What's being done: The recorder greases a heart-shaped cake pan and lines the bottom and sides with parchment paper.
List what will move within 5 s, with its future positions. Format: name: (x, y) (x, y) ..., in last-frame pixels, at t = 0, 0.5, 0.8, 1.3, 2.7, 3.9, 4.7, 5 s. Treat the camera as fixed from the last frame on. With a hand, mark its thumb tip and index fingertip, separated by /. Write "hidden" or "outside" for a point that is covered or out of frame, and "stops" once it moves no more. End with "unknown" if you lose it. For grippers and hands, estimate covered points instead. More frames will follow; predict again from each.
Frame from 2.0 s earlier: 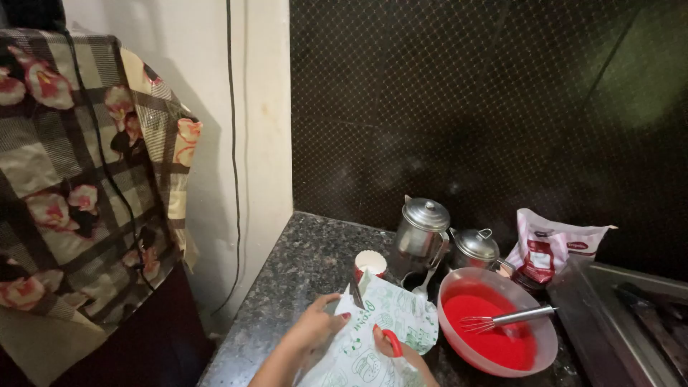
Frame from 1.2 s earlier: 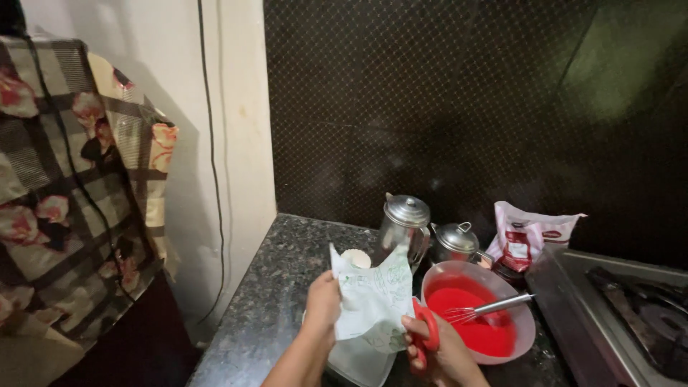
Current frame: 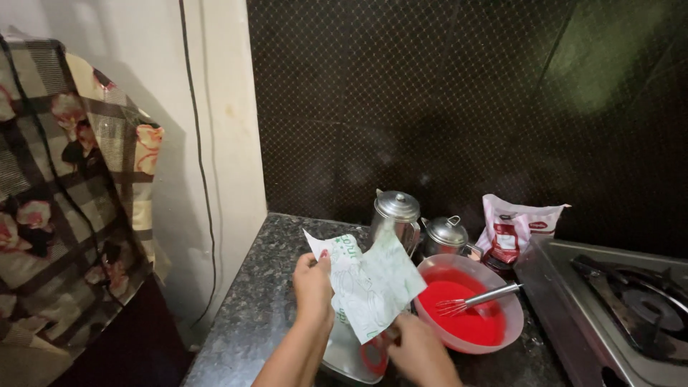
red-handled scissors: (375, 348) (379, 316) (379, 316) (379, 316) (379, 316) (379, 316) (374, 320) (393, 320)
rounded green-printed parchment liner: (342, 320) (342, 320) (342, 320) (342, 320) (342, 320) (367, 297) (333, 289) (310, 296)
large green-printed parchment offcut: (368, 279) (515, 288) (493, 317) (535, 280) (530, 349) (527, 334) stops
left hand: (325, 253)/(329, 255) (425, 270)/(415, 260) (484, 269)/(477, 256) (484, 256)/(489, 262) (474, 310)/(466, 268) (330, 282)/(319, 272) (295, 269)/(295, 256) (291, 253)/(306, 245)
right hand: (384, 343)/(390, 324) (514, 273)/(483, 260) (491, 300)/(483, 265) (574, 285)/(568, 270) (545, 324)/(536, 326) (542, 285)/(545, 270) (379, 346)/(385, 298) (398, 336)/(403, 315)

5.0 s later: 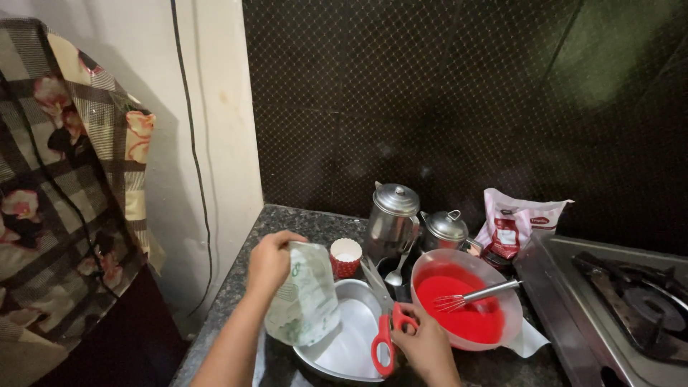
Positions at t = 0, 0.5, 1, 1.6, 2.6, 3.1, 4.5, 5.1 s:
rounded green-printed parchment liner: (304, 296) (340, 322) (358, 315) (350, 310) (355, 320) (355, 328) (358, 325) (348, 310)
left hand: (285, 247)/(301, 240) (326, 304)/(303, 286) (339, 323)/(339, 278) (359, 354)/(345, 308) (337, 352)/(352, 306) (340, 319)/(345, 311) (357, 338)/(356, 305) (360, 347)/(361, 310)
right hand: (394, 332)/(399, 311) (392, 337)/(395, 318) (394, 340)/(403, 322) (386, 345)/(407, 312) (395, 341)/(406, 304) (401, 342)/(412, 309) (392, 340)/(403, 312) (390, 337)/(400, 308)

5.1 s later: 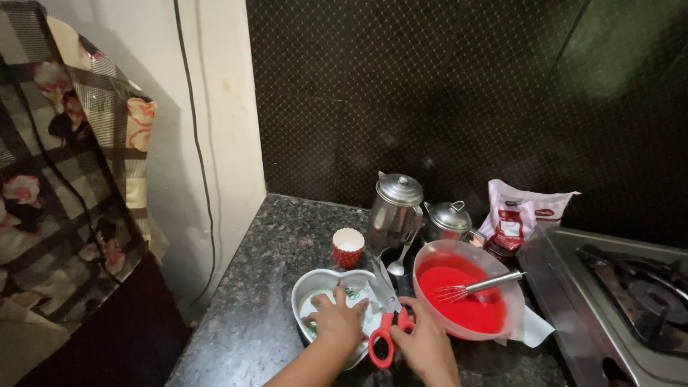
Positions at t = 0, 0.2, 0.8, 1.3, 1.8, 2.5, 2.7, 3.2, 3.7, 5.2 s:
red-handled scissors: (391, 312) (390, 312) (385, 308) (381, 314) (376, 310) (391, 301) (392, 300) (395, 303) (401, 317) (398, 321)
rounded green-printed parchment liner: (351, 301) (361, 310) (357, 313) (360, 314) (355, 316) (351, 313) (346, 301) (339, 290) (337, 286) (344, 296)
left hand: (363, 339)/(365, 302) (363, 343)/(361, 291) (350, 300)/(345, 287) (351, 299)/(349, 287) (355, 306)/(348, 283) (347, 287)/(342, 280) (343, 270)/(337, 262) (334, 255)/(327, 247) (331, 251)/(318, 239) (333, 260)/(326, 247)
right hand: (394, 329)/(404, 300) (392, 329)/(404, 302) (377, 319)/(399, 301) (371, 346)/(397, 301) (371, 346)/(384, 291) (388, 335)/(402, 289) (393, 332)/(402, 289) (393, 326)/(397, 301) (410, 337)/(403, 320) (412, 343)/(408, 328)

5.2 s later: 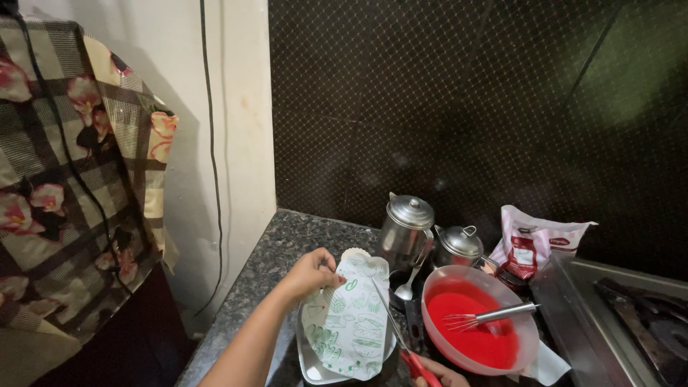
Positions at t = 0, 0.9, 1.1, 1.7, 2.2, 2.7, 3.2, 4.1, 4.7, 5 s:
red-handled scissors: (404, 347) (413, 346) (413, 344) (413, 349) (425, 350) (434, 351) (434, 346) (433, 346) (433, 352) (437, 350)
rounded green-printed parchment liner: (349, 320) (353, 331) (353, 333) (345, 331) (345, 338) (348, 344) (351, 347) (354, 348) (346, 347) (333, 349)
small parchment strip: hidden hidden hidden (386, 295) (399, 313) (398, 326) (402, 335) (406, 331) (405, 344) (403, 340)
left hand: (339, 282)/(333, 268) (351, 289)/(344, 273) (357, 290)/(349, 273) (350, 285)/(350, 270) (355, 304)/(383, 284) (364, 315)/(394, 298) (368, 320)/(399, 304) (371, 315)/(398, 299) (369, 325)/(398, 312) (359, 321)/(390, 306)
right hand: (419, 373)/(414, 356) (424, 367)/(418, 353) (425, 370)/(420, 350) (430, 379)/(419, 355) (448, 376)/(434, 360) (462, 376)/(447, 359) (465, 357)/(449, 353) (458, 367)/(446, 352) (459, 377)/(440, 351) (462, 380)/(447, 356)

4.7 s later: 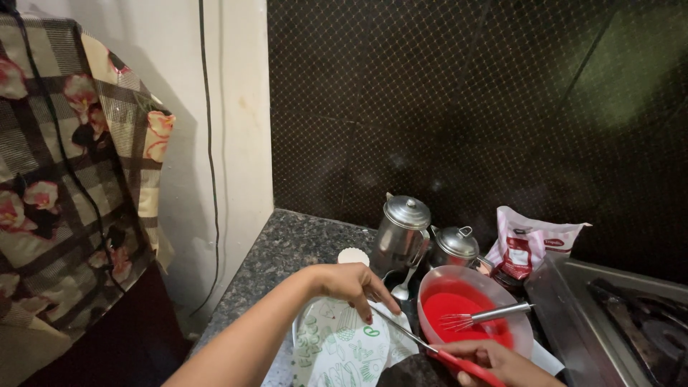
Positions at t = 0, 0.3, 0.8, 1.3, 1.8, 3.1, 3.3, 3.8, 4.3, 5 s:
red-handled scissors: (430, 348) (434, 346) (436, 348) (416, 365) (401, 369) outside stops
rounded green-printed parchment liner: (344, 344) (331, 346) (323, 349) (329, 349) (346, 347) (342, 333) (344, 333) (346, 334) (347, 338) (336, 342)
small parchment strip: (402, 339) (401, 336) (390, 309) stops
left hand: (367, 322)/(396, 310) (357, 318)/(388, 304) (340, 315)/(370, 306) (344, 308)/(365, 305) (350, 288)/(355, 278) (327, 325)/(330, 316) (331, 332)/(329, 328) (332, 343)/(330, 336) (338, 368)/(334, 332) (304, 301)/(307, 299)
right hand: (456, 375)/(437, 349) (458, 378)/(444, 355) (450, 373)/(440, 355) (418, 384)/(416, 367) (406, 384)/(409, 355) (350, 380)/(338, 330) (356, 383)/(337, 330) (363, 383)/(338, 328) outside/(341, 326) outside/(343, 320)

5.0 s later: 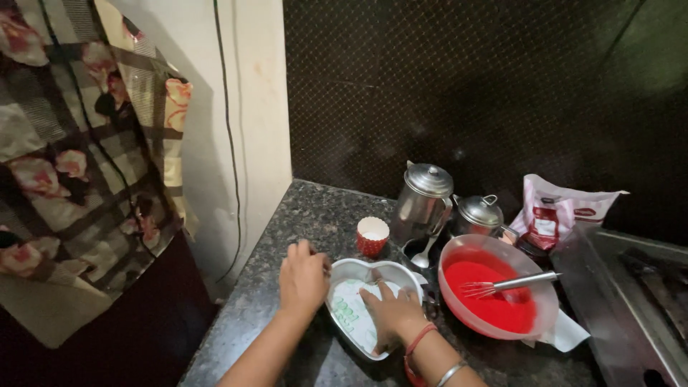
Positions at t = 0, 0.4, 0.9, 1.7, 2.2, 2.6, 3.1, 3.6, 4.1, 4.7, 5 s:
rounded green-printed parchment liner: (356, 311) (360, 312) (367, 307) (370, 273) (371, 252) (364, 256) (358, 326) (314, 301) (304, 310) (349, 338) (374, 341)
left hand: (324, 271)/(327, 269) (339, 318)/(333, 276) (359, 330)/(355, 299) (361, 269)/(327, 247) (361, 268)/(355, 259) (343, 272)/(330, 266) (381, 290)/(382, 292) (401, 299)/(397, 289) (398, 296)/(388, 279) (386, 306)/(383, 287) (395, 297)/(400, 287)
right hand: (381, 360)/(362, 290) (381, 362)/(362, 290) (381, 356)/(364, 290) (397, 271)/(400, 233) (393, 279)/(408, 254) (403, 283)/(406, 272) (402, 291)/(398, 281) (413, 286)/(402, 285) (405, 293)/(404, 282) (418, 299)/(415, 290) (416, 316)/(417, 306)

